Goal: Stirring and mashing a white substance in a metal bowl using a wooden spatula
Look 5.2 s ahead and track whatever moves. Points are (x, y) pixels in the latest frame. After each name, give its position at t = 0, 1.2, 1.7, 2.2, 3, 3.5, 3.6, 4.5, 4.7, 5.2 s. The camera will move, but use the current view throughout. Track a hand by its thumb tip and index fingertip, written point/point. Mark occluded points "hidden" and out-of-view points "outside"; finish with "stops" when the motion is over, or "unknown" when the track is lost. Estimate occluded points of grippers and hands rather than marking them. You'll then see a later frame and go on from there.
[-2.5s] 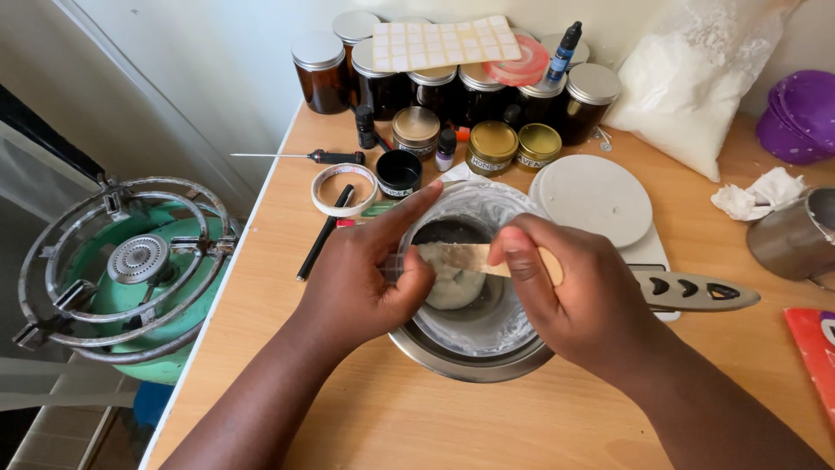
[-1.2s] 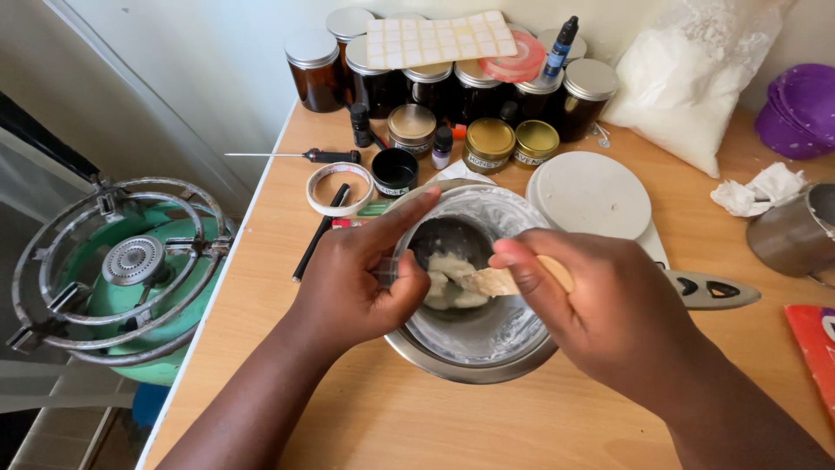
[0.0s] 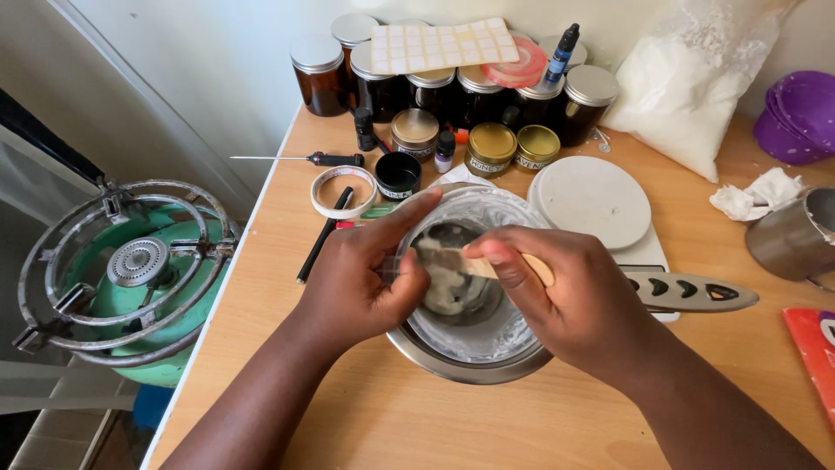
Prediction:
wooden spatula: (484, 266) (483, 261) (515, 267) (478, 266) (491, 252) (507, 287) (509, 281) (481, 289) (516, 254) (480, 285)
right hand: (489, 254)/(466, 254) (483, 248)/(464, 256) (513, 257)/(529, 279) (475, 257)/(454, 260) (486, 254)/(489, 265) (504, 272)/(529, 307) (508, 278)/(528, 299) (480, 265)/(497, 305) (516, 240)/(544, 274) (482, 262)/(496, 304)

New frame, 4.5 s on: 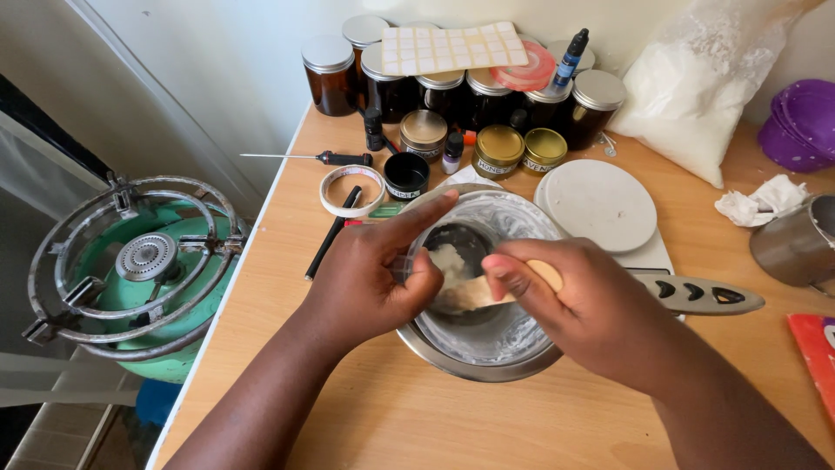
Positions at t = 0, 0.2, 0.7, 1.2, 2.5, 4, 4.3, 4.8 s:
wooden spatula: (493, 287) (527, 254) (493, 283) (509, 248) (532, 259) (527, 262) (497, 262) (543, 271)
right hand: (493, 264)/(509, 304) (527, 241)/(555, 275) (495, 261)/(507, 303) (506, 249)/(511, 260) (527, 250)/(550, 276) (509, 261)/(547, 285) (504, 248)/(511, 281) (531, 277)/(549, 293)

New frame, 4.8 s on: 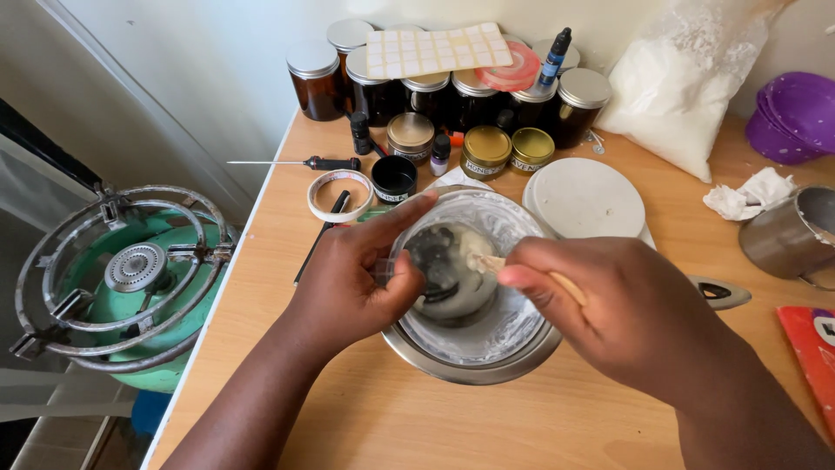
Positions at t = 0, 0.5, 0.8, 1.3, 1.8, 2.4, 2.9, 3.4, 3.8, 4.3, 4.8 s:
wooden spatula: (524, 273) (519, 242) (488, 251) (497, 283) (475, 284) (490, 264) (517, 250) (480, 263) (532, 217) (635, 174) (688, 193)
clear plastic measuring jug: (470, 277) (472, 277) (471, 280) (470, 282) (472, 286) (473, 284) (476, 282) (472, 279) (477, 284) (480, 296) (476, 291)
left hand: (403, 264)/(437, 199) (403, 263)/(438, 202) (409, 268)/(443, 201) (404, 267)/(440, 200) (411, 273)/(447, 207) (409, 272)/(446, 206) (409, 268)/(445, 206) (403, 265)/(434, 204) (407, 269)/(440, 209) (410, 285)/(450, 218) (404, 274)/(443, 212)
right hand: (512, 280)/(531, 295) (517, 220)/(529, 247) (501, 241)/(496, 266) (494, 262)/(528, 296) (476, 266)/(497, 302) (485, 265)/(485, 277) (514, 220)/(552, 255) (479, 255)/(482, 251) (547, 195)/(541, 194) (683, 115)/(656, 137) outside/(797, 115)

